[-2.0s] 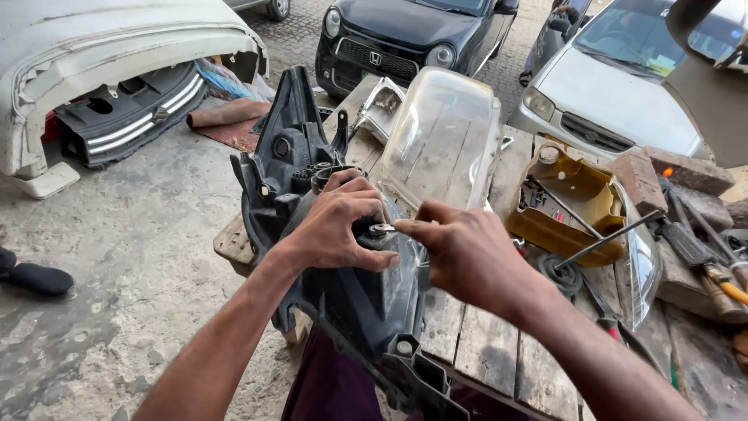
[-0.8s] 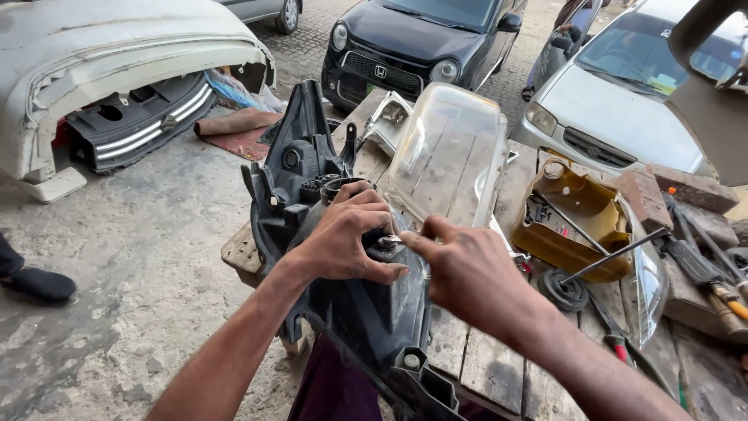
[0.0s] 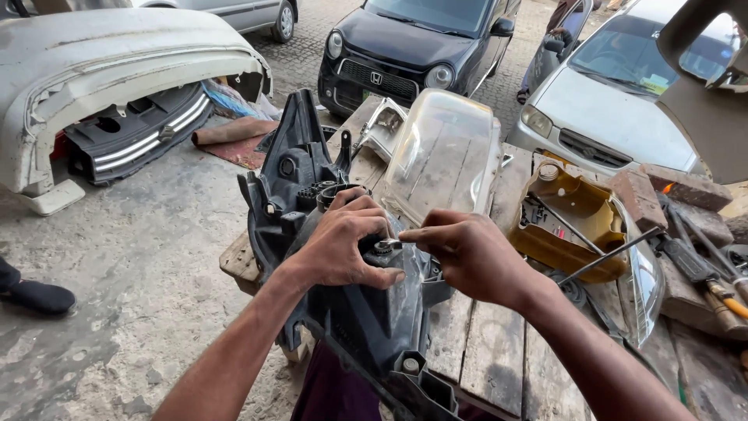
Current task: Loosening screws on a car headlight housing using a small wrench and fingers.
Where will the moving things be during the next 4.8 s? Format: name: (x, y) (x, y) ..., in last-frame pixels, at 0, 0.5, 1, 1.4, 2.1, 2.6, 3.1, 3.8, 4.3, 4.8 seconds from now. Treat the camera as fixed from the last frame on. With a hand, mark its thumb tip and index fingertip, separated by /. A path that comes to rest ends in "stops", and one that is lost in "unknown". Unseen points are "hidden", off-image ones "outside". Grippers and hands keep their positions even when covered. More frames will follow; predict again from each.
right hand: (420, 245)/(399, 244) (413, 239)/(395, 235) (430, 262)/(404, 258) (415, 241)/(394, 240) (435, 278)/(408, 259) (420, 237)/(402, 230) (442, 283)/(405, 268) (426, 245)/(403, 245) (422, 240)/(402, 238) (435, 255)/(398, 247)

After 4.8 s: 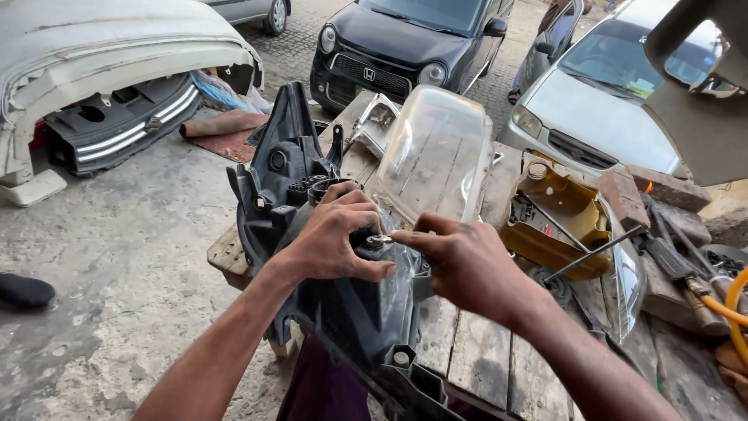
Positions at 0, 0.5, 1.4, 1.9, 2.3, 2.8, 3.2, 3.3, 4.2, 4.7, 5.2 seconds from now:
black car headlight housing: (335, 278) (338, 279) (339, 281) (336, 279) (337, 276) (364, 278) (396, 164) (387, 164) (387, 127) (379, 158) (399, 170)
small silver wrench: (396, 239) (396, 232) (396, 236) (395, 237) (398, 231) (460, 215) (530, 188) (530, 181) (522, 116) (467, 123) (481, 135)
left hand: (394, 267)/(370, 242) (394, 265)/(371, 242) (396, 267)/(372, 244) (396, 265)/(371, 241) (397, 268)/(374, 242) (382, 222)/(372, 206) (354, 69)/(358, 117) (365, 60)/(359, 120) unknown
right hand: (426, 253)/(389, 245) (412, 235)/(387, 230) (412, 244)/(388, 237) (430, 251)/(395, 247) (410, 239)/(390, 234) (476, 232)/(448, 214) (459, 194)/(461, 145) (460, 169)/(462, 155) (445, 104)/(451, 72) (443, 170)/(440, 109) (455, 182)/(455, 138)

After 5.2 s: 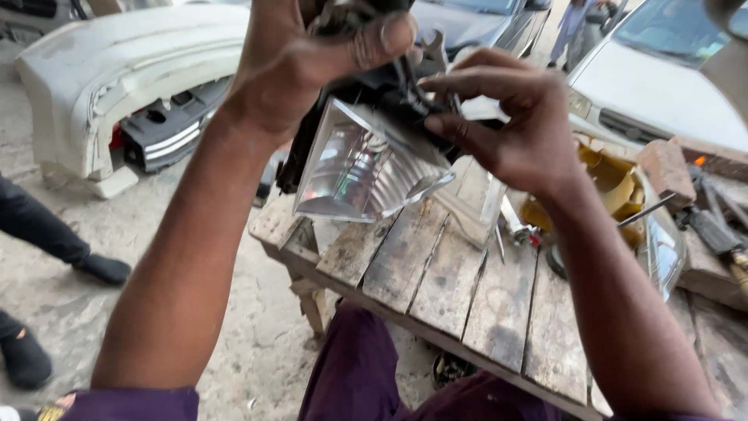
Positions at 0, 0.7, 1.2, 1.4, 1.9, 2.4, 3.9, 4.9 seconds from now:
black car headlight housing: (368, 111) (383, 108) (397, 117) (399, 122) (395, 124) (367, 217) (359, 244) (356, 239)
small silver wrench: (445, 82) (483, 100) (470, 162) (457, 165) (453, 170) hidden (411, 213) (405, 197)
left hand: (411, 40)/outside (428, 68)/(402, 15) (439, 78)/(413, 28) (447, 79)/(412, 33) (432, 92)/(405, 36) (373, 256)/(373, 178) (476, 352)/(478, 310) (391, 191)/(388, 190)
right hand: (424, 125)/(425, 87) (448, 129)/(453, 107) (418, 186)/(436, 168) (430, 172)/(434, 169) (431, 191)/(431, 177) (478, 112)/(462, 76) (454, 208)/(395, 208) (419, 196)/(401, 197)

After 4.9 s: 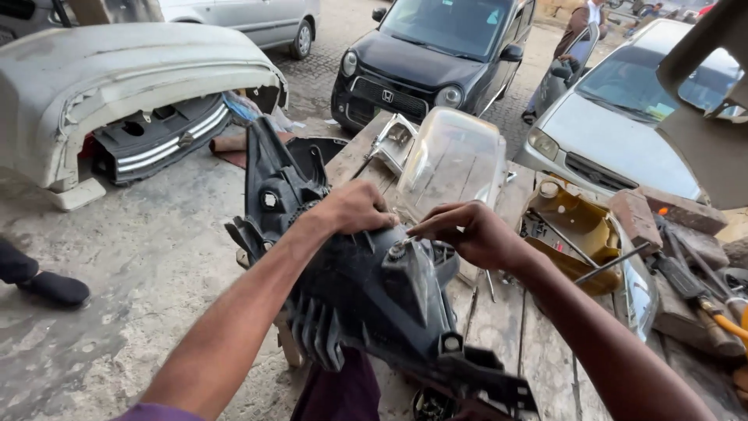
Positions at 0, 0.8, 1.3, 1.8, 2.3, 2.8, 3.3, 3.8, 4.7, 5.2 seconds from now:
black car headlight housing: (356, 275) (355, 291) stops
small silver wrench: (415, 239) (408, 261) (408, 256) (415, 252) (414, 251) (415, 260) (423, 243) (415, 264) (412, 260) (413, 257)
right hand: (428, 238)/(411, 238) (433, 274)/(417, 278) (427, 266)/(406, 272) (434, 251)/(410, 253) (427, 250)/(412, 254) (443, 266)/(413, 265) (437, 242)/(419, 242) (459, 276)/(415, 262) (439, 268)/(407, 261) (437, 258)/(411, 254)

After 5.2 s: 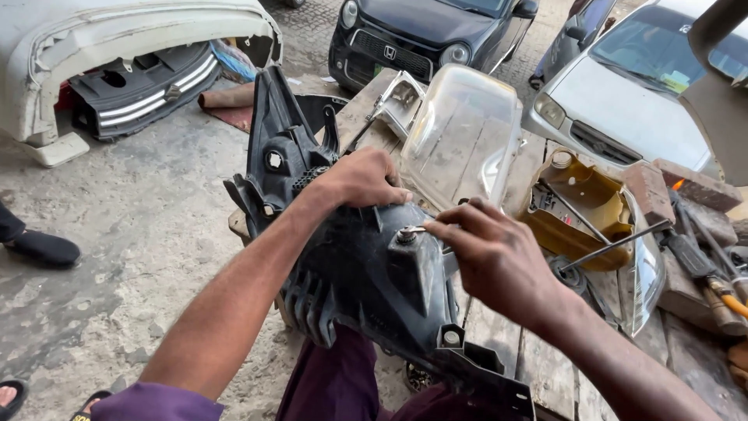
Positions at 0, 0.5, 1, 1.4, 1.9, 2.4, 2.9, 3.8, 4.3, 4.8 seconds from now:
left hand: (403, 200)/(402, 199) (410, 199)/(384, 198) (404, 197)/(406, 196) (404, 198)/(404, 196) (409, 198)/(406, 197) (408, 196)/(386, 197) (408, 198)/(409, 196) (410, 196)/(376, 198) stops
right hand: (453, 230)/(424, 226) (454, 279)/(421, 241) (454, 218)/(430, 224) (446, 280)/(424, 262) (450, 226)/(430, 222) (449, 255)/(426, 239) (457, 224)/(434, 224) (455, 258)/(435, 258) (450, 225)/(424, 218) (447, 263)/(426, 252)

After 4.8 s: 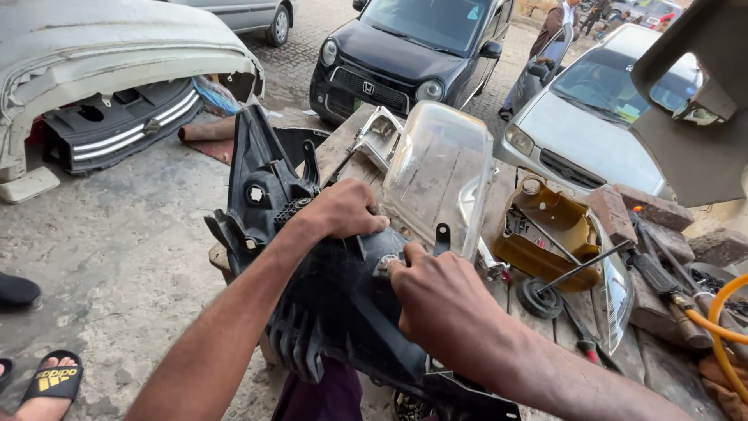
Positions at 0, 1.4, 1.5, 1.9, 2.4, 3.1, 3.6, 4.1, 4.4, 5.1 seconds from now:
small silver wrench: (394, 264) (406, 260) (400, 264) (408, 252) (408, 257) (408, 250) (393, 261) (413, 243) (402, 260) (417, 251)
left hand: (387, 225)/(358, 227) (380, 224)/(375, 229) stops
right hand: (426, 291)/(405, 281) (428, 287)/(411, 288) (426, 296)/(414, 292) (422, 260)/(405, 256) (427, 278)/(414, 281) (424, 254)/(406, 249) (419, 294)/(407, 299) (428, 251)/(408, 249) (431, 290)/(412, 294) (429, 258)/(411, 253)

